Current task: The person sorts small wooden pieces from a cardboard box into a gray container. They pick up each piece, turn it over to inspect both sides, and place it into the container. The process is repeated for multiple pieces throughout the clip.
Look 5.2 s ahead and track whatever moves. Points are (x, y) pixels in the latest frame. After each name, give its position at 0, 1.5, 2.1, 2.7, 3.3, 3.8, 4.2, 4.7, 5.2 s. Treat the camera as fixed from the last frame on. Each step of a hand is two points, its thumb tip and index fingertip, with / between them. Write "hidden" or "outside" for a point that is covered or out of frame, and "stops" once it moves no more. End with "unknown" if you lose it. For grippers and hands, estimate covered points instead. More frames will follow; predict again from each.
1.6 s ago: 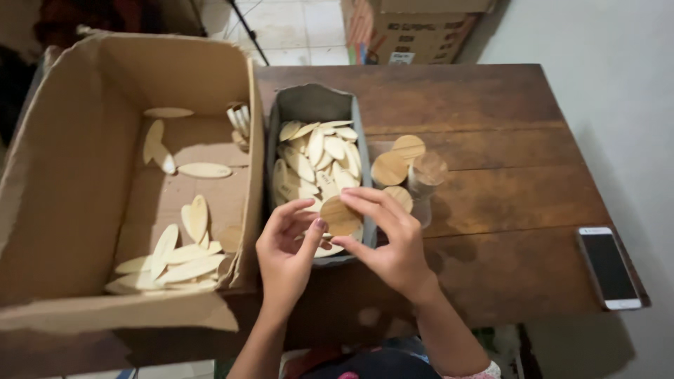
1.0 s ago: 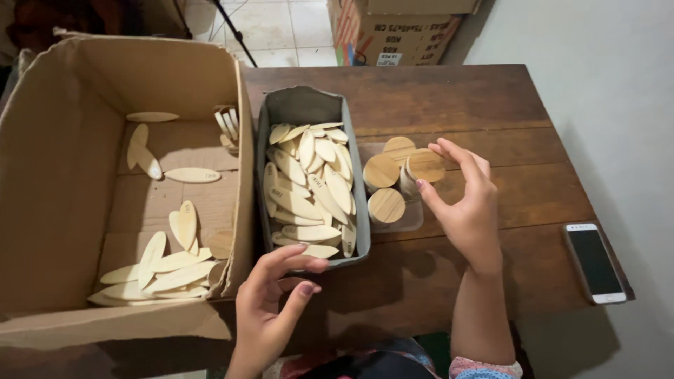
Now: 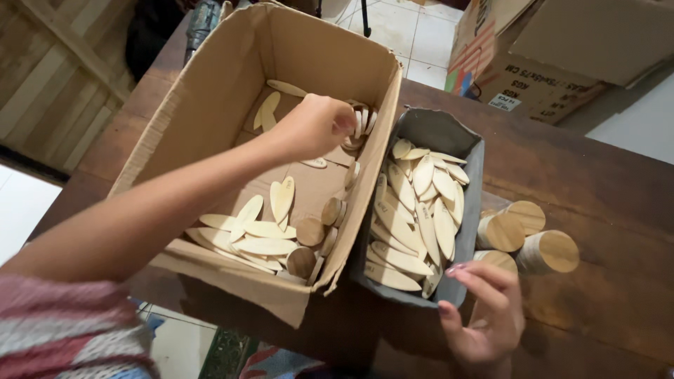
round wooden disc: hidden (445, 272) (442, 273) (449, 270) (441, 263) (438, 263) (437, 262) (437, 254) (442, 254)
left hand: (339, 126)/(354, 131) (430, 291)/(438, 249) (431, 282)/(442, 253) (443, 282)/(455, 253) (427, 282)/(425, 236) (425, 281)/(419, 238) (425, 281)/(418, 238) (423, 273)/(414, 228) (432, 276)/(423, 229)
right hand: (443, 301)/(462, 275) (471, 265)/(459, 255) (467, 266)/(454, 252) (471, 264)/(457, 247) (474, 269)/(474, 249) (463, 262)/(451, 256) (465, 264)/(445, 247) (475, 265)/(466, 241) (458, 271)/(465, 259)

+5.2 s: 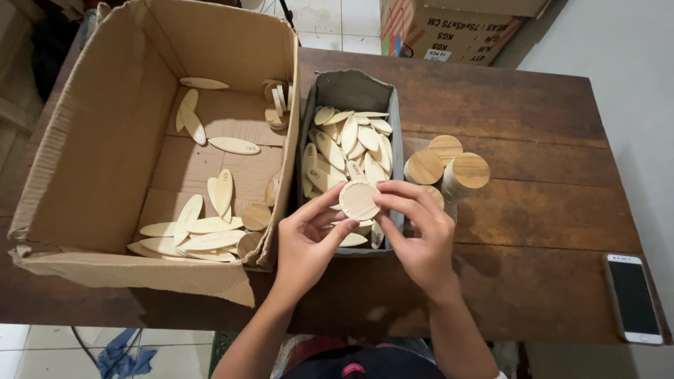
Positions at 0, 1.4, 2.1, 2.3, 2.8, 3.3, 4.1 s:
round wooden disc: (359, 199) (364, 196) (429, 204) (435, 202) (432, 200) (431, 201) hidden
left hand: (359, 222)/(341, 181) (345, 204)/(342, 184) (345, 239)/(344, 213) (348, 244)/(349, 219) (356, 247)/(361, 230) (359, 252)/(365, 241) (264, 124)/(274, 121)
right hand: (375, 210)/(374, 196) (366, 216)/(377, 181) (415, 219)/(440, 194) (420, 216)/(448, 205) (416, 212)/(445, 206) (412, 214)/(443, 203) (358, 227)/(362, 217)

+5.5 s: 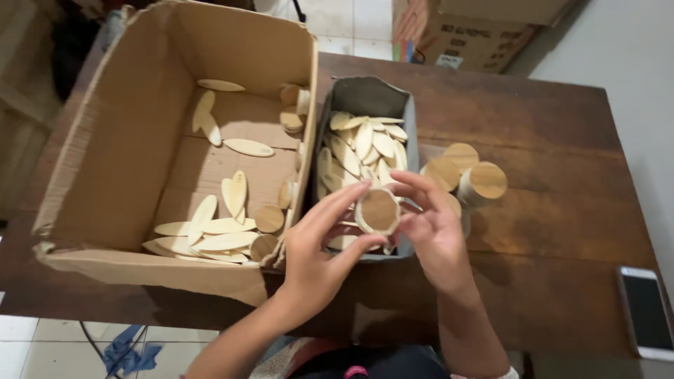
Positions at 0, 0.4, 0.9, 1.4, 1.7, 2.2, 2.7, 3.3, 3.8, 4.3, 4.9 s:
dark round wooden disc: (377, 211) (384, 205) (379, 204) (379, 205) (379, 205) (382, 203) (384, 205) (386, 214) (391, 224) (375, 207) (390, 202)
left hand: (384, 239)/(366, 186) (382, 223)/(369, 186) (378, 227)/(361, 187) (380, 227)/(360, 187) (381, 226)/(362, 187) (385, 226)/(363, 185) (382, 222)/(367, 189) (387, 237)/(368, 195) (392, 246)/(377, 204) (379, 231)/(358, 184) (376, 212)/(373, 196)
right hand: (402, 213)/(393, 177) (376, 220)/(393, 183) (378, 224)/(388, 185) (382, 216)/(390, 184) (399, 204)/(391, 179) (396, 211)/(396, 179) (370, 221)/(394, 179) (405, 201)/(396, 192) (403, 200)/(400, 206) (411, 215)/(398, 191) (405, 205)/(405, 195)

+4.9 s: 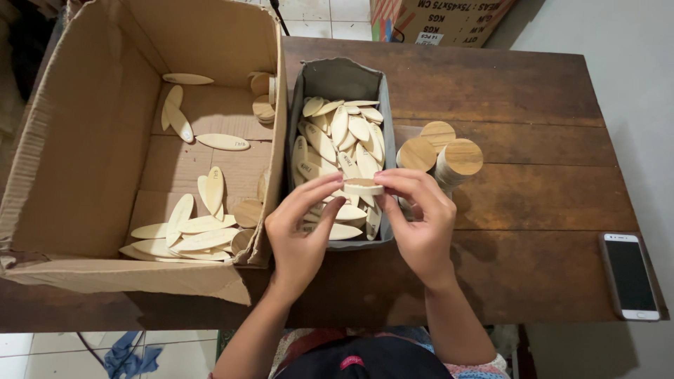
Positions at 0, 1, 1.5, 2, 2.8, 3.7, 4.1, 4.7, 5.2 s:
dark round wooden disc: (362, 186) (365, 190) (361, 188) (358, 194) (422, 150) (415, 154) stops
left hand: (350, 197)/(344, 182) (348, 200)/(342, 181) (339, 194)/(339, 174) (343, 201)/(338, 180) (346, 214)/(348, 195) (349, 214)/(352, 199) (346, 215)/(349, 202) (314, 253)/(318, 241) (231, 93)/(252, 93)
right hand: (378, 189)/(377, 179) (390, 189)/(385, 171) (366, 209)/(383, 173) (355, 217)/(365, 173) (421, 169)/(435, 148) (406, 174)/(428, 140) (405, 172)/(435, 148) (394, 162)/(415, 120) (317, 330)/(288, 291)

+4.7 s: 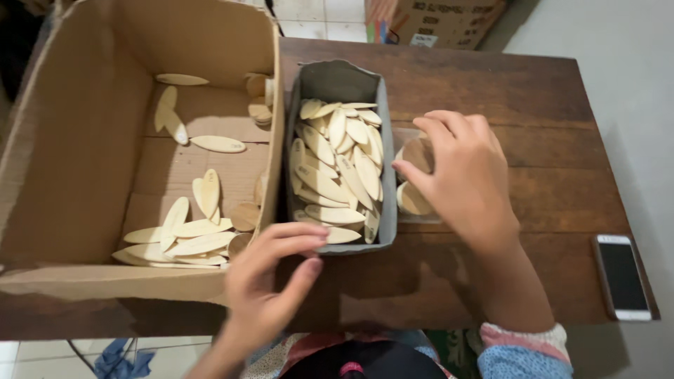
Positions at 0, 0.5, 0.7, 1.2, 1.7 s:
round wooden disc: hidden (255, 113) (261, 114) (255, 121) (246, 144)
left hand: (318, 257)/(322, 245) (228, 93)/(249, 93) (260, 114)/(246, 114) (251, 131)/(238, 125) (252, 174)/(233, 129)
right hand: (395, 164)/(417, 122) (319, 335)/(290, 296) (310, 342)/(287, 309) (323, 337)/(294, 299) (349, 248)/(344, 229)

